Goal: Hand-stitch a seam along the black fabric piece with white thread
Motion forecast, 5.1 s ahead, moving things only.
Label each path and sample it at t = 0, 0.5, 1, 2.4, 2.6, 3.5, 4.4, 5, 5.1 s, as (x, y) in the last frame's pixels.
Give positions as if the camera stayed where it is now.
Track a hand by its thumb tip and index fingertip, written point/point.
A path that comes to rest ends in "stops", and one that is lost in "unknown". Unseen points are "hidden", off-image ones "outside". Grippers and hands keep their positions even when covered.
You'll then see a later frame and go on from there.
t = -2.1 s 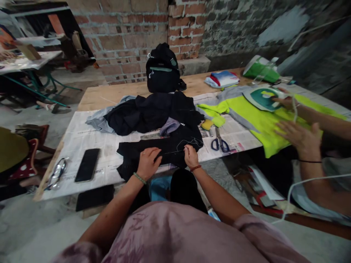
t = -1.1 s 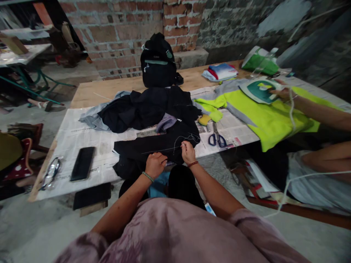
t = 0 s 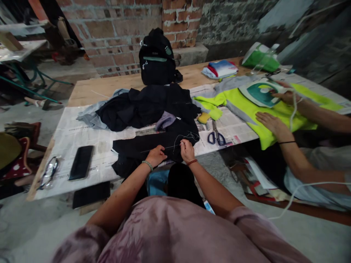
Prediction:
needle with white thread: (181, 142) (181, 142) (181, 142) (174, 147) (173, 146) (173, 147) (180, 143) (172, 147) (171, 146)
right hand: (182, 143)/(180, 142) (183, 143)/(180, 142) (183, 143)/(180, 141) (174, 150)/(173, 149) (174, 152)/(172, 146) (175, 151)/(172, 151) (184, 142)/(180, 134) (175, 147)/(171, 149) (175, 146)/(172, 149)

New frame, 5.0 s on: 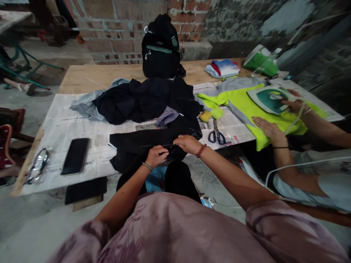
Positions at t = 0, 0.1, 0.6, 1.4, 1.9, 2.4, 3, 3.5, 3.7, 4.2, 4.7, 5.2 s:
needle with white thread: (174, 143) (173, 143) (178, 150) (183, 146) (172, 148) (171, 149) (170, 147) (169, 148) (170, 148) (169, 151) (174, 158) (169, 159)
right hand: (177, 144)/(174, 145) (177, 143)/(174, 145) (180, 153)/(178, 154) (185, 146)/(181, 146) (177, 147)/(173, 148) (172, 145)/(169, 147) (170, 142)/(171, 147) (169, 144)/(170, 148) (168, 144)/(170, 149) (168, 147)/(170, 152) (176, 156)/(175, 163) (171, 159)/(169, 161)

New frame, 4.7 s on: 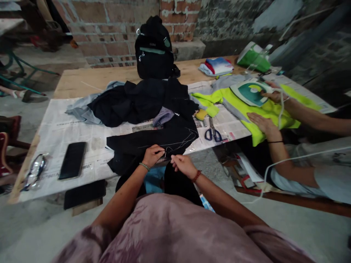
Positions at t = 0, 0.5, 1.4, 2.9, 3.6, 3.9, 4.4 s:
needle with white thread: (171, 157) (166, 159) hidden (182, 153) hidden hidden hidden

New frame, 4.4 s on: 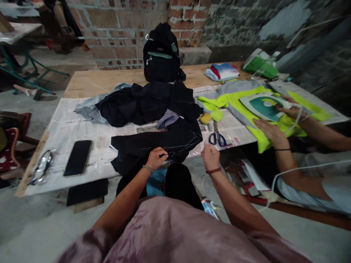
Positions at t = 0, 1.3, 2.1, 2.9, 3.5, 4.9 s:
needle with white thread: hidden (168, 152) (167, 151) (171, 151) (170, 152) (179, 146)

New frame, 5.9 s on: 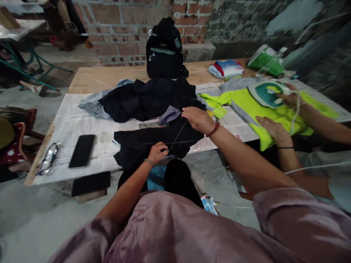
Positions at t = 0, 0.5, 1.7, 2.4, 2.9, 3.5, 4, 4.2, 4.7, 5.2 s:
needle with white thread: (182, 113) (210, 69) (178, 144) (178, 142) (179, 142) (179, 142) (179, 142) (179, 142) (178, 156) (169, 155)
left hand: (168, 150)/(169, 151) (168, 150)/(169, 150) (168, 149)/(171, 150) (167, 169)/(168, 167) (164, 158)/(166, 157) (161, 152)/(162, 152) (166, 152)/(167, 147) (167, 151)/(168, 150) (168, 152)/(167, 152) (166, 153)/(167, 153)
right hand: (185, 119)/(181, 119) (216, 71)/(207, 71) (179, 143)/(176, 142) (180, 143)/(177, 141) (180, 143)/(177, 141) (181, 144)/(177, 141) (181, 144)/(177, 141) (181, 143)/(178, 141) (183, 159)/(178, 157) (171, 158)/(168, 157)

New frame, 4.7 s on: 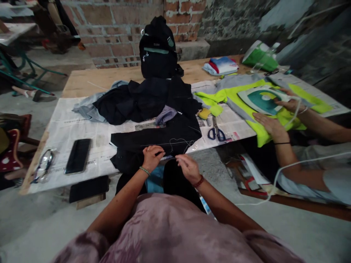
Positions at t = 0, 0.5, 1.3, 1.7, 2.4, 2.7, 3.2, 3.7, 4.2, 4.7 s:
needle with white thread: (175, 157) (166, 156) stops
right hand: (180, 160)/(175, 157) (169, 159)/(165, 158) (169, 157)/(165, 157) stops

